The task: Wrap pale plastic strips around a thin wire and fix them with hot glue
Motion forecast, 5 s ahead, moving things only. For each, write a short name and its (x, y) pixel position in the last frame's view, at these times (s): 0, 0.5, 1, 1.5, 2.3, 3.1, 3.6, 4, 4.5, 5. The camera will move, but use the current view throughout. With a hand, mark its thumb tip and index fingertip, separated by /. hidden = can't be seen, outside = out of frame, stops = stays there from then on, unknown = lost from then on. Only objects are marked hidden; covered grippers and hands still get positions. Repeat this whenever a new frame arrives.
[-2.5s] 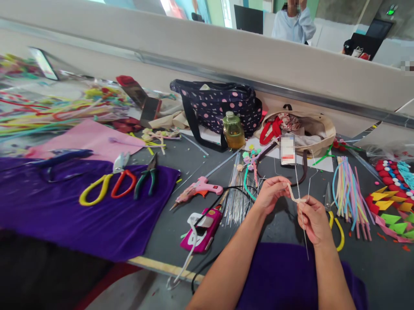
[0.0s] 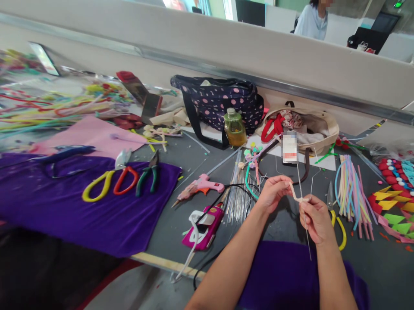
thin wire frame with pale strip: (302, 200) (302, 200) (302, 201) (299, 200) (296, 202) (297, 200) (298, 200) (298, 200) (300, 220) (295, 235)
left hand: (292, 184)/(291, 185) (292, 183)/(292, 184) (292, 184)/(292, 184) (296, 186)/(297, 184) (296, 187)/(294, 186) (301, 192)/(298, 184) (302, 194)/(300, 182) (302, 195)/(300, 181) (282, 172)/(287, 167) (287, 177)/(295, 176)
right hand: (301, 203)/(304, 206) (301, 203)/(303, 206) (301, 203)/(303, 206) (297, 203)/(300, 206) (295, 204)/(298, 207) (296, 202)/(298, 205) (296, 201)/(299, 205) (297, 201)/(299, 206) (299, 224)/(301, 228) (331, 215)/(328, 209)

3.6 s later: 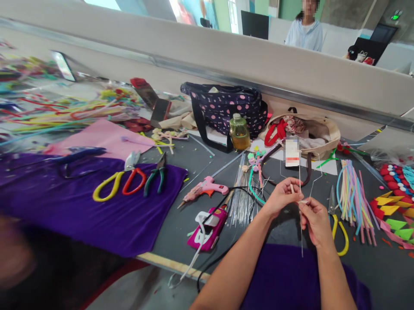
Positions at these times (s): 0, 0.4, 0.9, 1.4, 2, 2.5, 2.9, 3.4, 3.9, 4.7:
thin wire frame with pale strip: (301, 202) (301, 202) (303, 222) (298, 237) (299, 232) (301, 234) (299, 234) (300, 235) (300, 235) (302, 230)
left hand: (305, 196)/(303, 185) (305, 197)/(302, 184) (286, 175)/(290, 170) (290, 180)/(298, 179) (285, 175)/(297, 178) (286, 177)/(300, 179) (295, 182)/(297, 180) (296, 182)/(298, 181) (296, 182)/(298, 182) (291, 178)/(294, 176)
right hand: (299, 203)/(302, 208) (300, 203)/(302, 208) (302, 225)/(304, 231) (333, 217)/(330, 212) (316, 183)/(313, 178) (314, 182)/(309, 183) (313, 183)/(309, 183) (314, 183)/(310, 182) (314, 182)/(310, 183) (324, 181)/(322, 179)

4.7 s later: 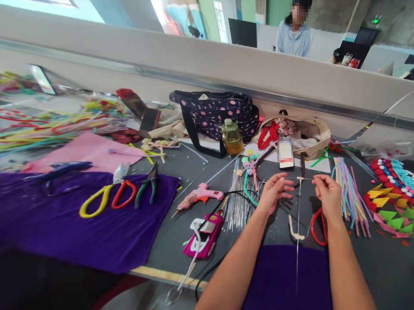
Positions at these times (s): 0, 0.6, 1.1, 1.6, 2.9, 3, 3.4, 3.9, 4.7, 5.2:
thin wire frame with pale strip: (298, 229) (299, 227) (299, 220) (302, 220) (312, 219) (312, 223) (302, 246) (300, 245) (300, 247) (303, 249)
left hand: (285, 178)/(288, 176) (288, 182)/(301, 178) (278, 176)/(290, 170) (282, 177)/(294, 176) (286, 179)/(284, 178) (282, 177)/(283, 174) (292, 186)/(294, 188) (291, 186)/(291, 188) (289, 185)/(289, 187) (288, 188)/(287, 190)
right hand: (316, 178)/(315, 178) (324, 176)/(319, 176) (330, 194)/(331, 189) (297, 215)/(298, 220) (306, 217)/(306, 219) (306, 223)/(306, 226) (296, 251)/(297, 258) (296, 251)/(295, 253) (297, 252)/(296, 256) (306, 257)/(304, 253)

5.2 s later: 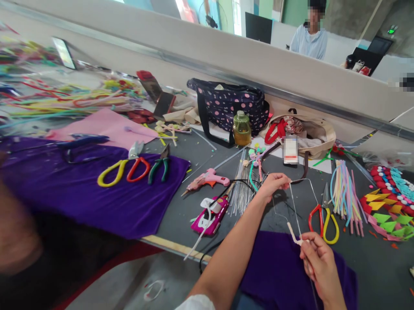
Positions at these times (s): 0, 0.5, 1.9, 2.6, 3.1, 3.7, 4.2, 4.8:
thin wire frame with pale strip: (300, 236) (329, 201) (325, 196) (309, 221) (308, 217) (302, 211) (298, 205) (303, 206)
left hand: (291, 180)/(289, 183) (292, 179)/(290, 182) (291, 176)/(291, 177) (288, 184)/(292, 180) (282, 202)/(285, 204) (266, 168)/(271, 166) (305, 181)/(312, 174) (295, 221)/(298, 216)
right hand: (303, 243)/(300, 240) (344, 213)/(343, 207) (334, 206)/(334, 199) (319, 208)/(317, 205) (322, 209)/(320, 205) (311, 201)/(307, 199) (312, 198)/(316, 190) (323, 237)/(318, 224)

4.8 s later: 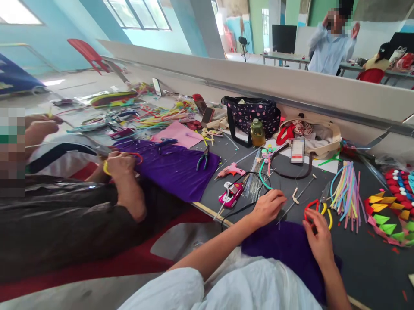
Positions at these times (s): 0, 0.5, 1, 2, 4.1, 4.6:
thin wire frame with pale strip: (297, 197) (297, 197) (297, 197) (297, 197) (271, 177) (293, 186)
small purple cloth: (288, 250) (286, 255) (279, 241) (284, 232) stops
left hand: (283, 206)/(287, 202) (260, 235)/(256, 231) (256, 204)/(255, 203) (303, 209)/(315, 208) (267, 169)/(266, 158) (292, 183)/(293, 171)
right hand: (307, 223)/(306, 213) (311, 247)/(316, 236) (324, 238)/(321, 232) (315, 191)/(310, 188) (267, 169)/(265, 169) (295, 183)/(295, 186)

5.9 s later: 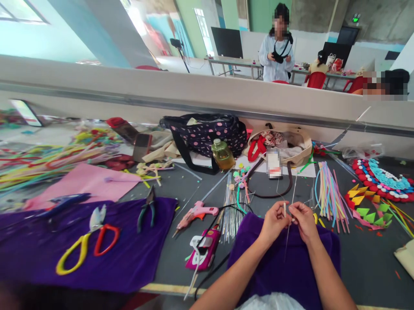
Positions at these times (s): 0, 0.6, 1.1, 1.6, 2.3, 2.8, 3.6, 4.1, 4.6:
thin wire frame with pale strip: (290, 217) (291, 217) (290, 217) (286, 214) (286, 213) (277, 198) stops
left hand: (293, 218)/(289, 205) (294, 216)/(289, 203) (296, 221)/(289, 203) (289, 213)/(283, 199) (288, 215)/(287, 208) (279, 200)/(277, 196) (278, 198)/(277, 196) (279, 198)/(278, 196) (280, 200)/(279, 199)
right hand: (290, 207)/(291, 210) (307, 202)/(306, 200) (305, 202)/(305, 201) (294, 213)/(293, 212) (294, 211)/(294, 209) (281, 230)/(281, 230) (280, 230)/(280, 230) (278, 231)/(279, 230) (277, 232)/(278, 232)

